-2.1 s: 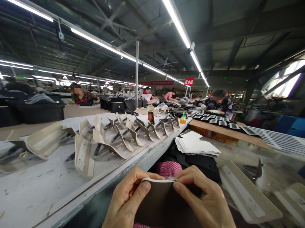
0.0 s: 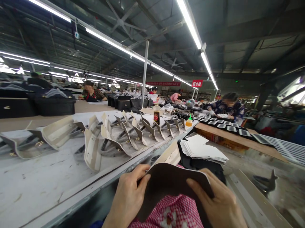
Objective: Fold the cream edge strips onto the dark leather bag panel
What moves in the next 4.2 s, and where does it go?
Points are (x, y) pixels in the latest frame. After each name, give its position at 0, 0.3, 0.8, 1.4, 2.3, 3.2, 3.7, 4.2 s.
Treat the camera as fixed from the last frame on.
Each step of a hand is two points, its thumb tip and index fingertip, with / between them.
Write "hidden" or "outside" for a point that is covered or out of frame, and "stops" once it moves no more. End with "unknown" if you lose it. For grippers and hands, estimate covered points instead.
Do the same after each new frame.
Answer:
dark leather panel with cream backing: (169, 181) (175, 198) (181, 199) (185, 197) (198, 201) (200, 204) (201, 209) (198, 206)
left hand: (148, 175)/(152, 173) (156, 194)/(163, 193) (159, 201)/(171, 187) (157, 198)/(170, 185) (172, 194)/(183, 190) (181, 191)/(189, 190) unknown
right hand: (188, 179)/(187, 178) (198, 168)/(191, 165) (202, 171)/(199, 174) (209, 174)/(205, 175) (214, 179)/(208, 178) (213, 187)/(214, 194) (215, 187)/(217, 198) (211, 185)/(215, 197)

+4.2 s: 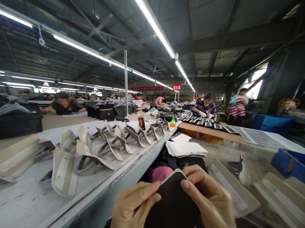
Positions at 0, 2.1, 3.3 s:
dark leather panel with cream backing: (173, 203) (176, 208) (171, 209)
right hand: (182, 179)/(187, 190) (176, 184)/(174, 192) (179, 191)/(177, 196)

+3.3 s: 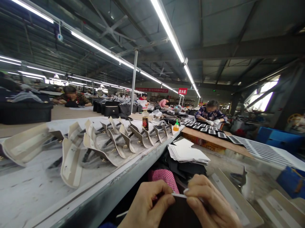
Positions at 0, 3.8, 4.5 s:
left hand: (172, 194)/(172, 208) (150, 199)/(154, 195) (154, 202)/(156, 204)
right hand: (188, 195)/(184, 200) (180, 156)/(181, 153) (173, 160)/(176, 156)

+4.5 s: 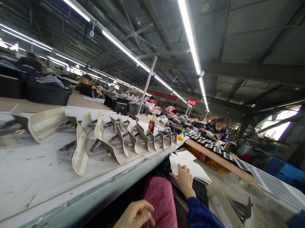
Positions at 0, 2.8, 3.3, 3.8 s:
dark leather panel with white reverse: (190, 167) hidden hidden outside
curved cream bag flap: hidden outside (188, 223) (190, 212)
left hand: (153, 211)/(154, 214) outside (168, 188)/(180, 198) (158, 189)/(165, 198)

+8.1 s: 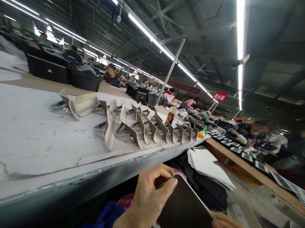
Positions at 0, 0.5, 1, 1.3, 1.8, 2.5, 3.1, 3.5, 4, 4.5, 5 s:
dark leather panel with white reverse: (183, 208) (181, 205) (186, 210) (191, 215) (192, 218) (184, 214) (189, 224) (200, 207) (185, 185) (197, 211) (205, 218)
curved cream bag flap: hidden hidden (191, 185) (191, 187) (192, 194) (184, 190) (202, 182) (213, 177) (192, 161) (212, 181) (213, 182)
left hand: (175, 179)/(173, 189) (173, 174)/(164, 181) (175, 169)/(175, 174) (179, 178)/(176, 182) (185, 189)/(178, 190) (178, 193)/(182, 190) unknown

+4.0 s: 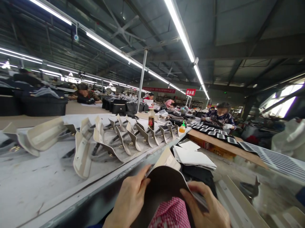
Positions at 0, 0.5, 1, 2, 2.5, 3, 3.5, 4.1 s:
dark leather panel with white reverse: (164, 184) (175, 204) (181, 206) (183, 205) (181, 206) (181, 206) (186, 210) (190, 209)
curved cream bag flap: (167, 158) (183, 170) (183, 170) (186, 169) (190, 169) (186, 168) (191, 175) (192, 173)
left hand: (149, 177)/(152, 166) (157, 197)/(163, 187) (159, 208)/(170, 191) (157, 204)/(173, 188) (165, 187)/(164, 187) (167, 195)/(176, 191) (173, 191)/(182, 188) (172, 193)/(182, 180)
right hand: (184, 186)/(185, 182) (191, 177)/(185, 179) (190, 176)/(186, 182) (193, 175)/(190, 181) (194, 183)/(195, 195) (187, 178)/(185, 185) (195, 187)/(194, 198) (195, 186)/(197, 201)

